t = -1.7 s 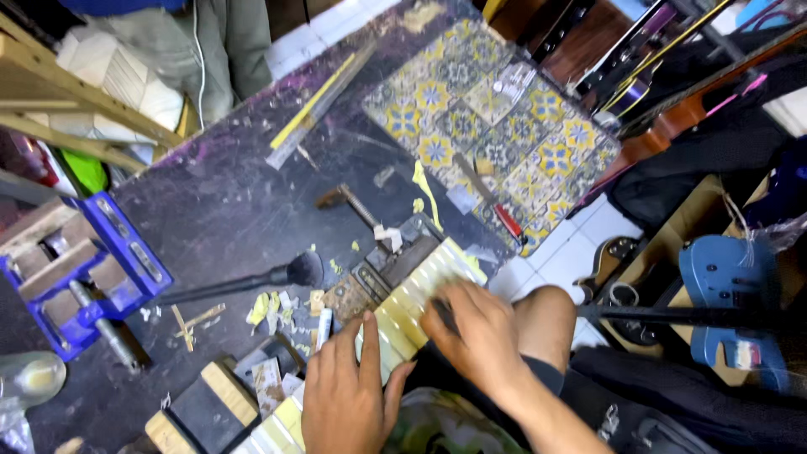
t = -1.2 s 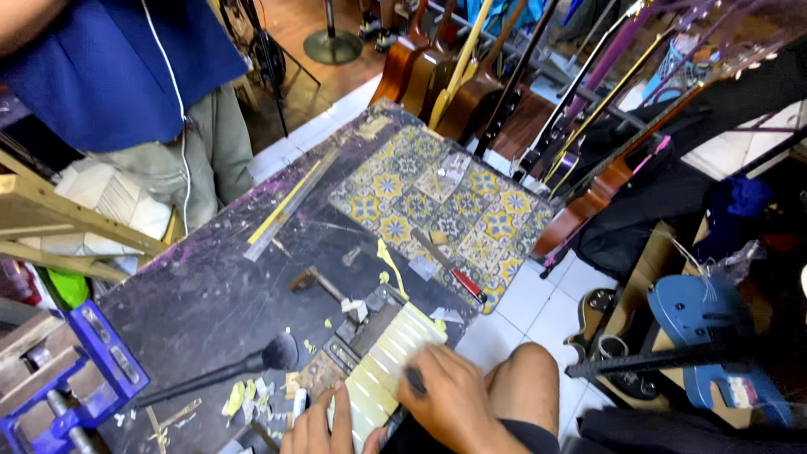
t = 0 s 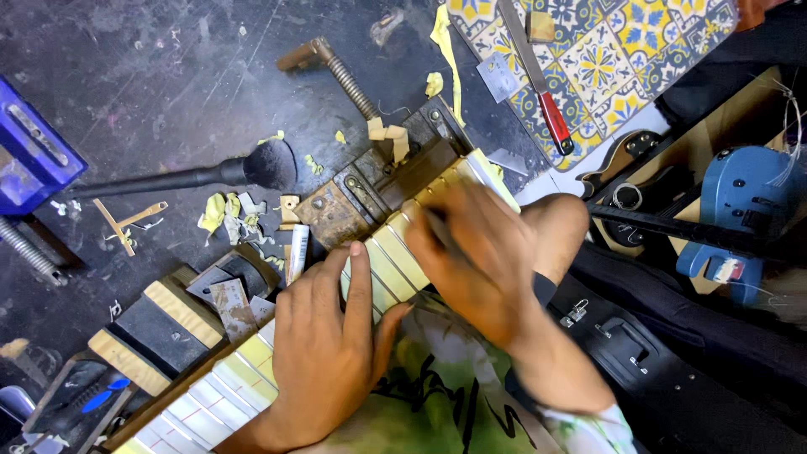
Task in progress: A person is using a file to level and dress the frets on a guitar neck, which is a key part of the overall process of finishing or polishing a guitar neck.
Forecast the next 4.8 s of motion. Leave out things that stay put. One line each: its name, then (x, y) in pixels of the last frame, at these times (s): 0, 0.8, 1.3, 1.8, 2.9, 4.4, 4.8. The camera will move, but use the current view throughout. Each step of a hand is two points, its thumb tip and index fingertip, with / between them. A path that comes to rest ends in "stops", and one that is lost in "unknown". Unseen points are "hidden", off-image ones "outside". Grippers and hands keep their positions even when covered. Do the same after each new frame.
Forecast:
long flat metal file with yellow-taped end: (441, 235) (573, 309) (602, 275) (495, 241) (452, 262) (506, 377) (561, 361)
right hand: (430, 207)/(434, 219) (461, 245)/(477, 259) (465, 257)/(484, 270) (437, 219)/(455, 256) (430, 227)/(439, 226) (471, 266)/(476, 267) (492, 254)/(501, 261)

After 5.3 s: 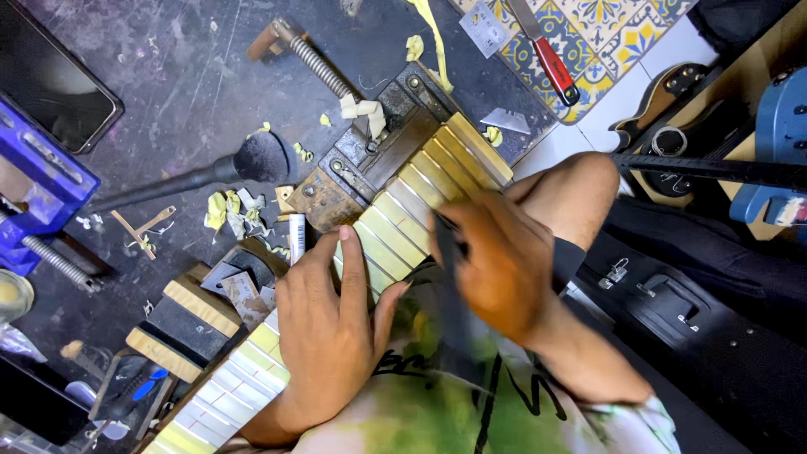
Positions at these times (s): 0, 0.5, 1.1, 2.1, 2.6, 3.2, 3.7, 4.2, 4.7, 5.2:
long flat metal file with yellow-taped end: (451, 290) (375, 250) (520, 317) (346, 221) (416, 275) (528, 265) (564, 241) (530, 251) (564, 277) (522, 245)
left hand: (403, 285)/(349, 232) (402, 290)/(355, 237) (401, 288)/(349, 228) (416, 275)/(382, 195) (405, 271)/(379, 177) (416, 270)/(379, 176) (416, 269)/(381, 177) stops
right hand: (433, 215)/(440, 217) (432, 194)/(434, 215) (465, 232)/(470, 236) (407, 175)/(420, 193) (447, 215)/(435, 208) (452, 221)/(462, 235) (453, 224)/(464, 228) (443, 215)/(452, 215) (453, 229)/(468, 235) (435, 210)/(447, 212)

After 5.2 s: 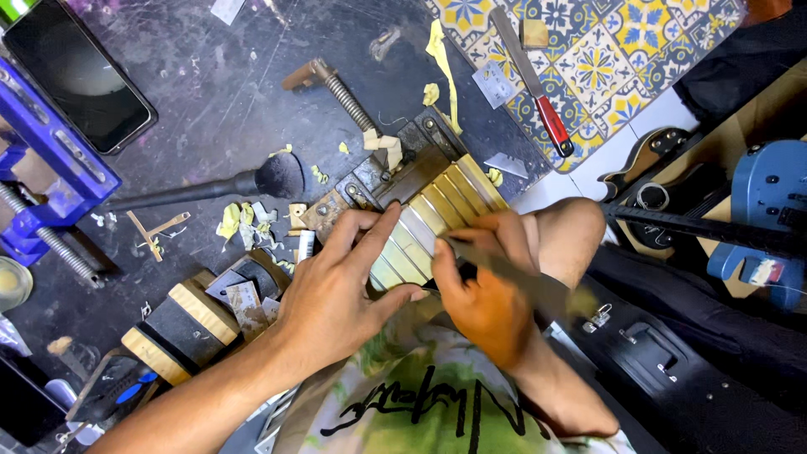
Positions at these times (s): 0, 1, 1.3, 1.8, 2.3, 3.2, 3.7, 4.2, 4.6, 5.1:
long flat metal file with yellow-taped end: (520, 275) (439, 227) (460, 202) (422, 186) (432, 174) (490, 247) (494, 266) (534, 304) (544, 304) (555, 329)
right hand: (442, 236)/(453, 239) (411, 208)/(424, 208) (414, 208)/(436, 186) (407, 199)/(420, 163) (409, 202)/(437, 206) (438, 234)/(443, 233) (444, 233)/(453, 240) (455, 256)/(470, 261) (452, 252)/(463, 255) (458, 257)/(468, 259)

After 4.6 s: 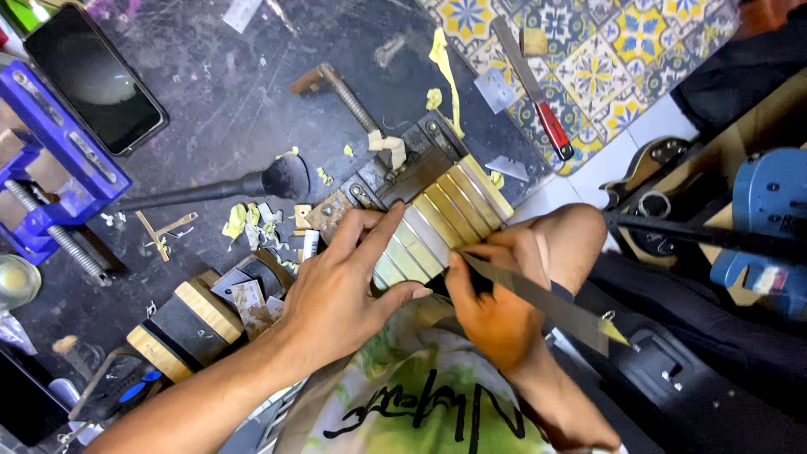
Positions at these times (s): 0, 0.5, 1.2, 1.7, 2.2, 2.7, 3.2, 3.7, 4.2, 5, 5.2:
long flat metal file with yellow-taped end: (545, 301) (556, 327) (432, 158) (517, 285) (532, 329) (606, 349) (555, 351) (383, 336) (321, 282) (383, 332) (348, 301)
left hand: (422, 289)/(398, 204) (421, 289)/(397, 203) (421, 289)/(397, 206) (422, 288)/(396, 203) (421, 286)/(396, 202) (422, 286)/(395, 198) (423, 291)/(394, 204) (417, 284)/(395, 203) (418, 289)/(401, 207) (405, 285)/(392, 203) (418, 293)/(399, 202)
right hand: (454, 251)/(465, 254) (460, 256)/(470, 258) (411, 197)/(438, 205) (442, 237)/(455, 236) (456, 248)/(468, 252) (480, 279)/(492, 277) (472, 263)/(479, 261) (457, 251)/(444, 246) (421, 219)/(418, 215) (450, 248)/(442, 248) (431, 222)/(425, 225)

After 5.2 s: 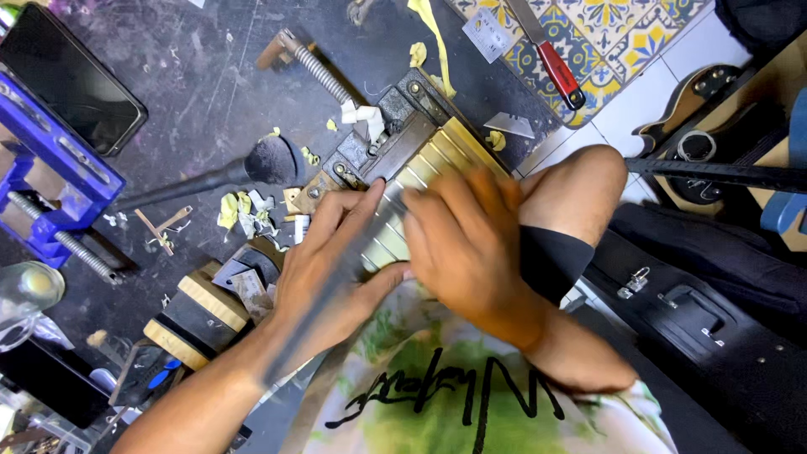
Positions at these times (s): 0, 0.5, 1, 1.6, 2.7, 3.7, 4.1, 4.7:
long flat metal file with yellow-taped end: (330, 290) (422, 351) (613, 250) (498, 240) (425, 139) (502, 202) (471, 145) (567, 246)
right hand: (412, 198)/(408, 201) (473, 248)/(450, 236) (470, 233)/(473, 230) (432, 205)/(437, 217) (401, 184)/(436, 197) (435, 217)/(443, 221) (413, 184)/(447, 209) (451, 227)/(464, 225)

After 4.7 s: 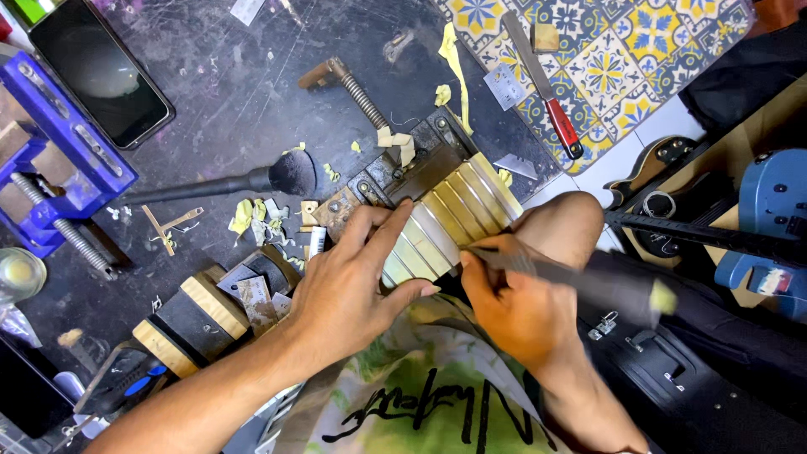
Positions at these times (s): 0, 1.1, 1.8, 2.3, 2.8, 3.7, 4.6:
long flat metal file with yellow-taped end: (574, 280) (633, 303) (575, 276) (570, 297) (493, 350) (558, 282) (420, 224)
right hand: (468, 254)/(480, 253) (492, 272)/(496, 268) (465, 251)/(483, 271) (462, 256)/(486, 268) (462, 259)/(478, 280) (459, 254)/(487, 267) (441, 215)/(446, 224)

